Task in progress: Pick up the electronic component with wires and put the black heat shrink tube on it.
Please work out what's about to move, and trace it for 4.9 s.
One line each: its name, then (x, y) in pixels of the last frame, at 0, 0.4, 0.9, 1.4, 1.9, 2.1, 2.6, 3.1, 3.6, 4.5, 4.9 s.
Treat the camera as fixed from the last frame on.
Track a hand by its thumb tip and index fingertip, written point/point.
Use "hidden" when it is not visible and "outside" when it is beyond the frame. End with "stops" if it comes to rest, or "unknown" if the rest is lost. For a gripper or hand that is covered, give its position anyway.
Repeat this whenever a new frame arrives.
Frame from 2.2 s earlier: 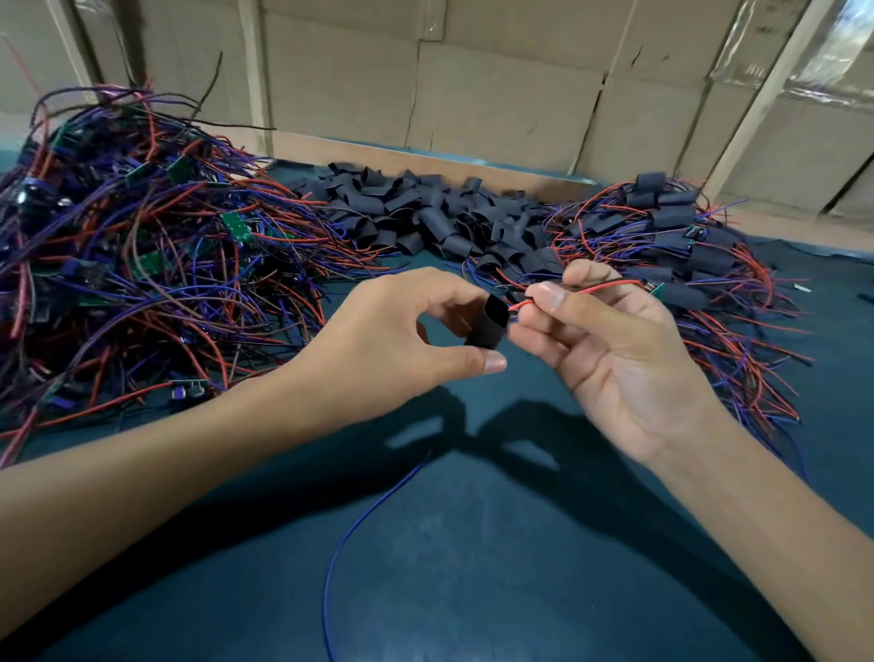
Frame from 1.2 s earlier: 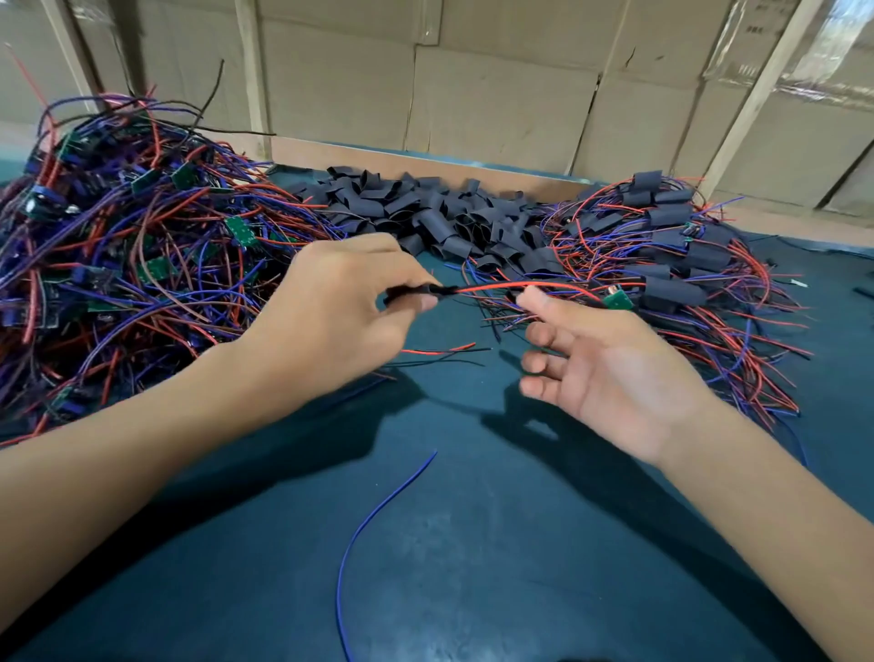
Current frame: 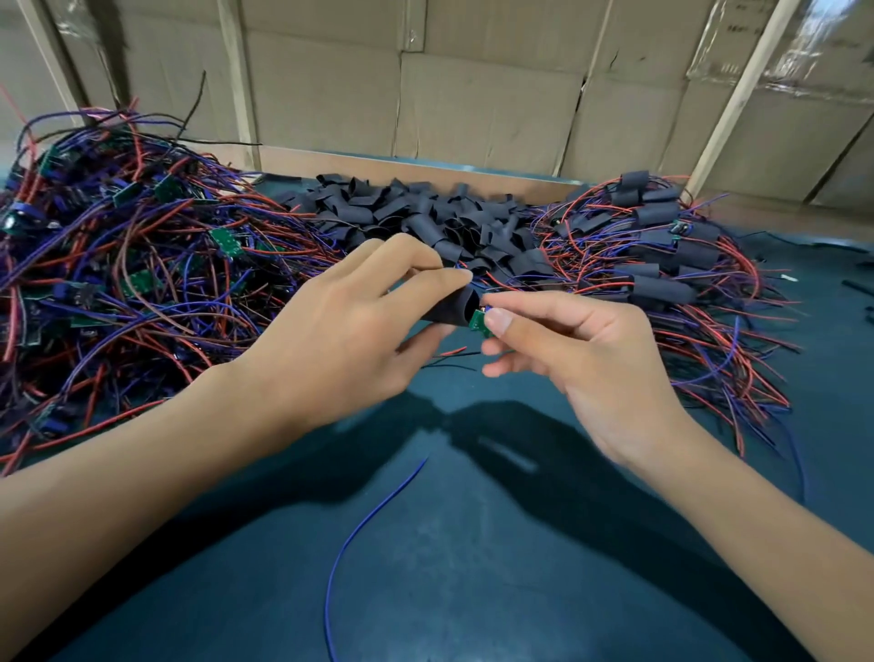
green circuit board with wires: (481, 322) (486, 323) (491, 321) (532, 262) (489, 314) (474, 332) (438, 375) (450, 347) (462, 337) (466, 357) (478, 342)
black heat shrink tube: (453, 306) (459, 314) (479, 321) (564, 258) (649, 278) (652, 281) (658, 289) stops
left hand: (438, 315)/(448, 268) (444, 320)/(454, 271) (463, 326)/(472, 278) (411, 291)/(413, 229) (319, 301)/(321, 296) (357, 271)/(345, 275) (412, 385)/(411, 370) (426, 328)/(431, 324) (385, 311)/(397, 302) (375, 237)/(351, 245) (377, 234)/(382, 191)
right hand: (496, 321)/(486, 302) (500, 330)/(501, 305) (504, 328)/(503, 317) (578, 266)/(598, 260) (606, 275)/(634, 238) (552, 288)/(555, 263) (495, 376)/(488, 382) (460, 368)/(456, 343) (552, 350)/(563, 353) (476, 352)/(487, 372) (509, 349)/(481, 344)

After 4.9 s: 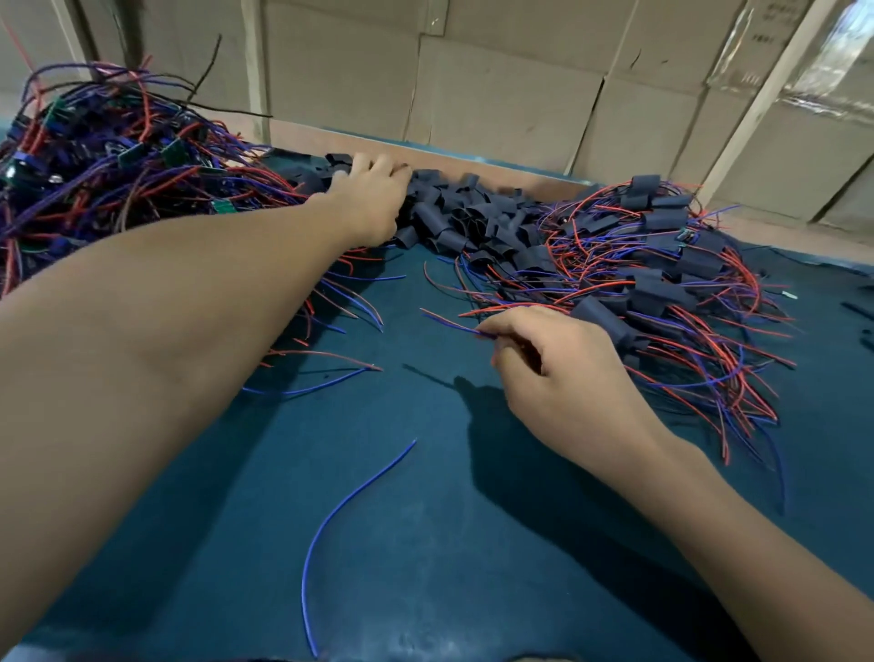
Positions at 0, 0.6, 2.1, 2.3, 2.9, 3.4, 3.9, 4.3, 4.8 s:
green circuit board with wires: (478, 332) (456, 357) (436, 345) (475, 353) (498, 362) (501, 376) (531, 319) (520, 311) (466, 329)
black heat shrink tube: hidden hidden (406, 335) (400, 351) (407, 365) (390, 363) (367, 323) (359, 309) (378, 323)
left hand: (384, 217)/(393, 174) (372, 216)/(372, 218) (424, 352)/(420, 334) (443, 359)/(399, 342) (449, 366)/(410, 358) (437, 343)/(387, 355) (401, 300)/(359, 318) (395, 289)/(351, 313) (401, 290)/(355, 305)
right hand: (509, 341)/(481, 334) (474, 358)/(461, 366) (457, 351)/(448, 355) (461, 354)/(458, 367) (458, 366)/(462, 387) (443, 425)/(444, 384) (527, 341)/(519, 310) (524, 325)/(528, 313) (479, 343)/(473, 336)

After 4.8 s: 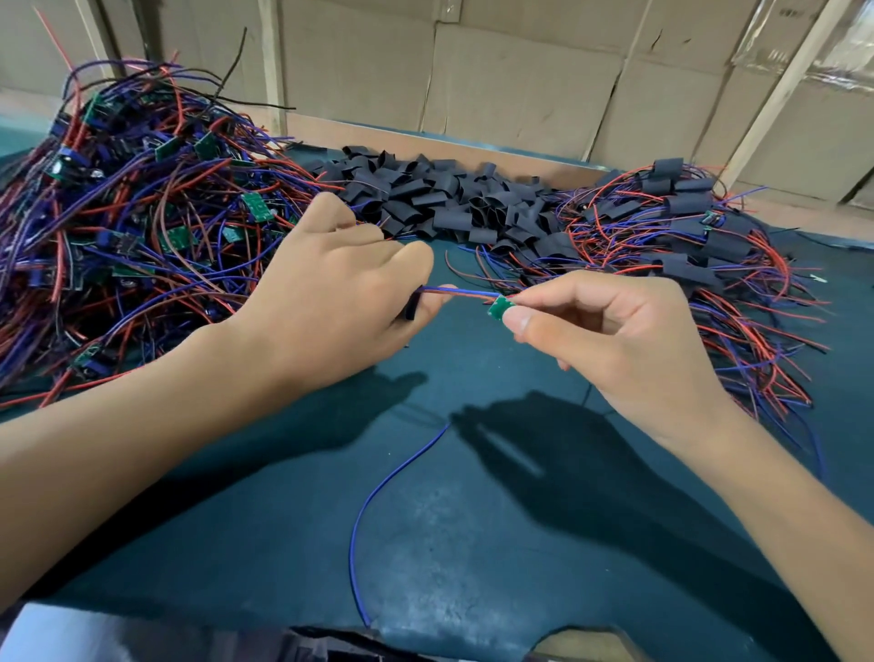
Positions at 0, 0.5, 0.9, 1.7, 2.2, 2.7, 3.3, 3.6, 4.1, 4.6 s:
green circuit board with wires: (500, 307) (457, 329) (457, 335) (460, 337) (491, 318) (519, 301) hidden hidden hidden hidden
green circuit board with wires: hidden hidden hidden hidden hidden hidden hidden hidden (449, 313) (475, 298)
black heat shrink tube: (411, 304) (438, 338) (441, 341) (448, 334) (468, 356) (498, 305) (689, 269) (689, 261) stops
left hand: (433, 271)/(387, 287) (459, 298)/(414, 313) (456, 310)/(415, 312) (469, 330)/(443, 312) (493, 339)/(463, 332) (468, 341)/(515, 278) (380, 295)/(365, 270) (357, 296)/(362, 293) (423, 279)/(416, 289) (443, 336)/(459, 277)
right hand: (513, 321)/(507, 314) (476, 340)/(473, 329) (476, 342)/(473, 334) (474, 341)/(474, 335) (475, 337)/(488, 315) (488, 321)/(513, 298) (708, 273)/(707, 259) (708, 255)/(730, 215) (487, 327)/(483, 298) (586, 270)/(575, 271)

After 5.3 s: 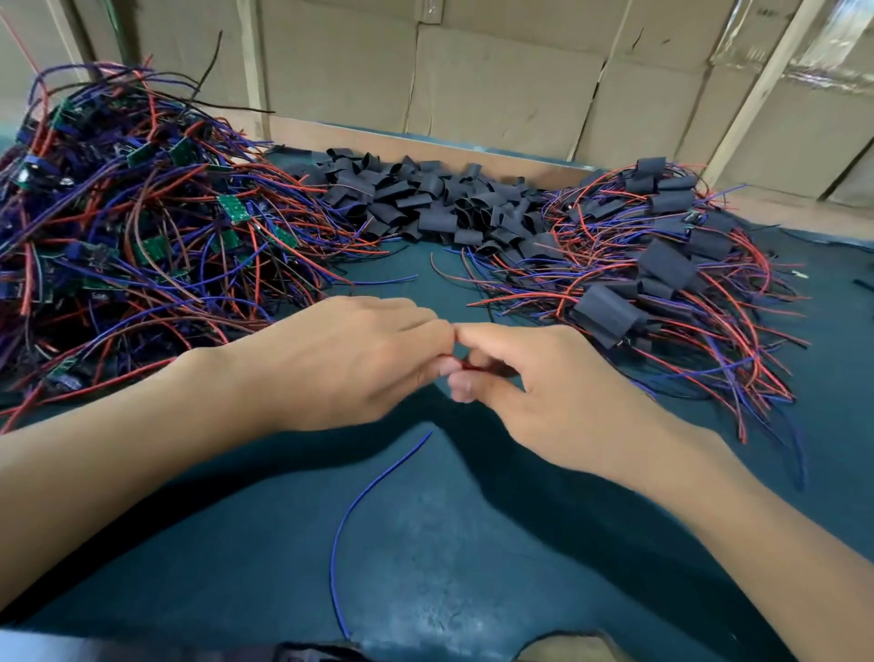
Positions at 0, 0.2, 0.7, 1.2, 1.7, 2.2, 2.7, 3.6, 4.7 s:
green circuit board with wires: (462, 364) (466, 335) (468, 364) (468, 345) (510, 278) (565, 296) (552, 316) (552, 293) (512, 286)
black heat shrink tube: hidden hidden hidden hidden (466, 254) (460, 297) (443, 294) (400, 240) (467, 283)
left hand: (450, 361)/(432, 354) (436, 316)/(412, 328) (435, 249)/(415, 243) (458, 252)/(443, 224) (460, 280)/(466, 264) (464, 340)/(459, 325) (459, 322)/(451, 298) (403, 259)/(384, 222) (454, 299)/(458, 242)
right hand: (460, 376)/(454, 378) (507, 345)/(478, 361) (487, 355)/(486, 375) (485, 339)/(489, 353) (532, 276)/(526, 297) (530, 275)/(526, 300) (506, 300)/(513, 331) (518, 300)/(546, 298) (520, 314)/(522, 250)

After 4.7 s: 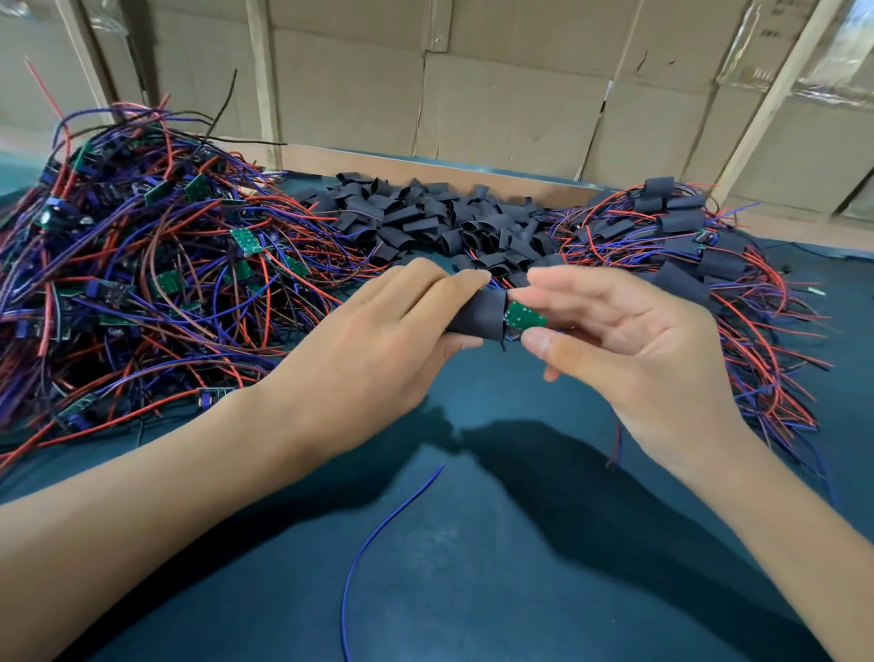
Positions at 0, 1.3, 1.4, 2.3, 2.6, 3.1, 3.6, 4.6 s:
green circuit board with wires: hidden hidden hidden hidden hidden hidden (395, 312) (473, 379)
black heat shrink tube: (478, 314) (475, 319) (473, 318) (482, 332) (490, 344) (661, 307) stops
left hand: (464, 329)/(467, 271) (466, 341)/(465, 291) (467, 339)/(459, 299) (477, 342)/(472, 296) (487, 367)/(490, 297) (363, 340)/(355, 323) (399, 292)/(399, 298) (477, 360)/(517, 308)
right hand: (532, 345)/(533, 281) (534, 334)/(537, 317) (536, 332)/(539, 313) (521, 347)/(512, 356) (520, 341)/(530, 349) (677, 289)/(692, 265) (519, 338)/(515, 317) (492, 397)/(478, 376)

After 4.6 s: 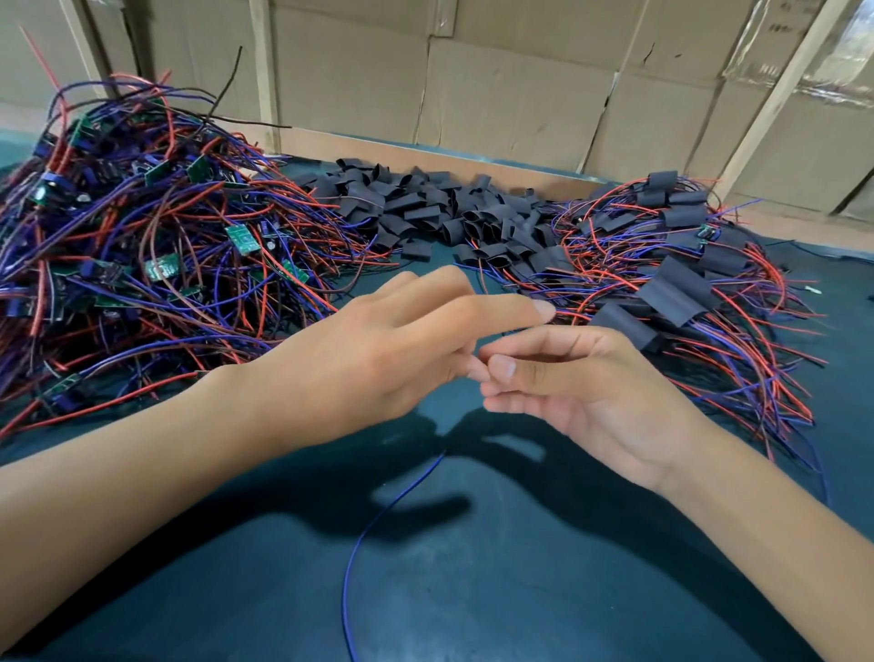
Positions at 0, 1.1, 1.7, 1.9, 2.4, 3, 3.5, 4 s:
green circuit board with wires: (481, 366) (478, 337) (564, 368) (489, 366) (518, 339) (543, 310) (545, 315) (553, 284)
black heat shrink tube: (415, 250) (415, 250) (415, 250) (415, 250) (424, 255) (432, 259) (452, 271) (512, 318)
left hand: (485, 346)/(528, 294) (447, 338)/(490, 299) (448, 331)/(447, 324) (466, 356)/(471, 354) (446, 237)/(444, 242) (432, 269)/(435, 246) (461, 281)/(456, 258) (527, 331)/(519, 259)
right hand: (499, 384)/(484, 363) (513, 329)/(525, 270) (539, 373)/(531, 345) (486, 383)/(478, 365) (535, 346)/(531, 362) (530, 316)/(527, 330) (530, 316)/(524, 327) (572, 292)/(556, 302)

